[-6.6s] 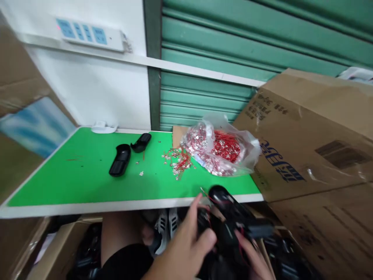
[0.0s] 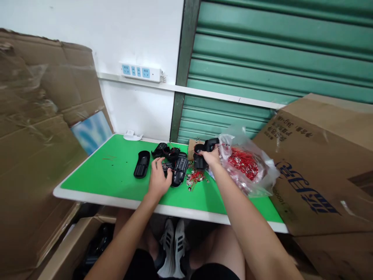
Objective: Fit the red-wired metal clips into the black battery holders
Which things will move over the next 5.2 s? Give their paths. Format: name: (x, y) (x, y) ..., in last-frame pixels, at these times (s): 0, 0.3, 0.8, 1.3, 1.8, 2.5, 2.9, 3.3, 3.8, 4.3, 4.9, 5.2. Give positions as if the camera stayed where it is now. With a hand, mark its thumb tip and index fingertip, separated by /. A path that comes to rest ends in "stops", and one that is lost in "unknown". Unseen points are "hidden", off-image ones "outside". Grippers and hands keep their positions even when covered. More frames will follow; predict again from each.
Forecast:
bunch of black battery holders: (177, 166) (178, 167) (175, 167) (172, 164) (172, 164) (172, 162) (173, 161) (172, 162) (173, 164) (166, 161) stops
bunch of black battery holders: (204, 153) (195, 152) (196, 156) (194, 158) (196, 157) (194, 161) (197, 163) stops
black battery holder: hidden hidden hidden hidden hidden hidden hidden (176, 167) (176, 166) (152, 153) (133, 148) (129, 152)
left hand: (168, 168)/(165, 159) (179, 175)/(175, 162) (184, 181)/(186, 169) (178, 176)/(184, 169) (189, 184)/(188, 178) (188, 183)/(188, 176) (181, 178)/(182, 166) (178, 172)/(175, 160) (176, 171)/(174, 159) (157, 157)/(152, 143) (137, 150)/(133, 140) (152, 149)/(151, 144)
right hand: (200, 152)/(211, 143) (193, 153)/(204, 143) (190, 153)/(208, 143) (193, 152)/(210, 144) (202, 147)/(205, 149) (197, 164)/(199, 155) (199, 169)/(201, 157) (200, 172)/(202, 160) stops

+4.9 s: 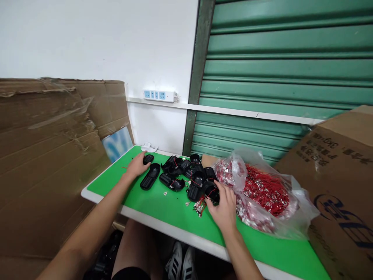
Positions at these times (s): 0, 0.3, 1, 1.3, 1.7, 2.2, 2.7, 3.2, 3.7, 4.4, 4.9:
bunch of black battery holders: (203, 184) (202, 184) (193, 185) (198, 181) (198, 187) stops
black battery holder: hidden hidden (191, 179) (194, 160) (204, 166) (198, 161) (206, 172) (204, 170) (205, 173) (204, 171) (203, 171)
left hand: (149, 162)/(147, 152) (160, 163)/(160, 158) (195, 165)/(203, 176) (193, 151)/(195, 153) (206, 170)/(202, 159) (197, 155)/(198, 153) (200, 168)/(207, 163) (202, 179)/(205, 161) (205, 182)/(206, 162) (201, 178)/(203, 160) (201, 180)/(203, 161)
right hand: (209, 194)/(213, 181) (211, 194)/(214, 181) (201, 190)/(183, 172) (212, 160)/(210, 152) (212, 167)/(213, 164) (212, 168)/(210, 165) unknown

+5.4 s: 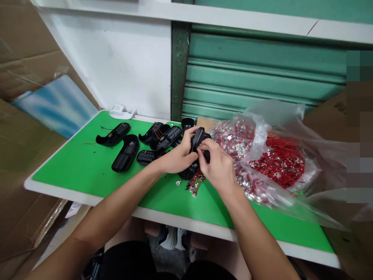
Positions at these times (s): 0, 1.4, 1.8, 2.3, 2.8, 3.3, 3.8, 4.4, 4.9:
black battery holder: (199, 142) (205, 141) (205, 142) (192, 138) (191, 137) (192, 138) (189, 139) stops
red-wired metal clip: hidden hidden hidden hidden hidden hidden hidden (205, 174) (200, 133)
left hand: (196, 156)/(201, 128) (201, 150)/(207, 129) (201, 150)/(206, 130) (195, 136)/(194, 122) (188, 133)/(194, 118) (190, 139)/(194, 119) (192, 137)/(192, 119) (188, 133)/(191, 119) (188, 132)/(197, 127)
right hand: (201, 151)/(198, 141) (201, 150)/(212, 130) (201, 150)/(211, 130) (223, 139)/(228, 126) (216, 147)/(212, 143) (228, 136)/(223, 128) (229, 145)/(217, 146) (211, 173)/(206, 174) (207, 137)/(204, 141)

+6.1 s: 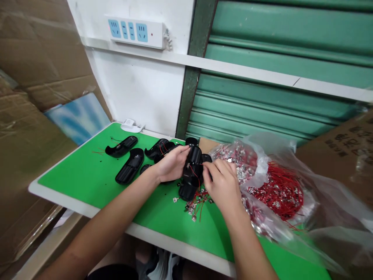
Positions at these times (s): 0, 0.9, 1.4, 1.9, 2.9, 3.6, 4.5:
black battery holder: (194, 163) (194, 164) (194, 164) (193, 165) (196, 158) (202, 157) (201, 158)
left hand: (193, 146)/(207, 152) (194, 152)/(207, 162) (192, 151)/(206, 156) (193, 151)/(204, 157) (196, 169)/(199, 147) (206, 168)/(204, 153) (203, 167)/(203, 155)
right hand: (206, 167)/(202, 166) (202, 166)/(201, 167) (202, 166)/(200, 167) (200, 166)/(199, 168) (201, 166)/(198, 168) (206, 166)/(209, 145) (203, 166)/(210, 147)

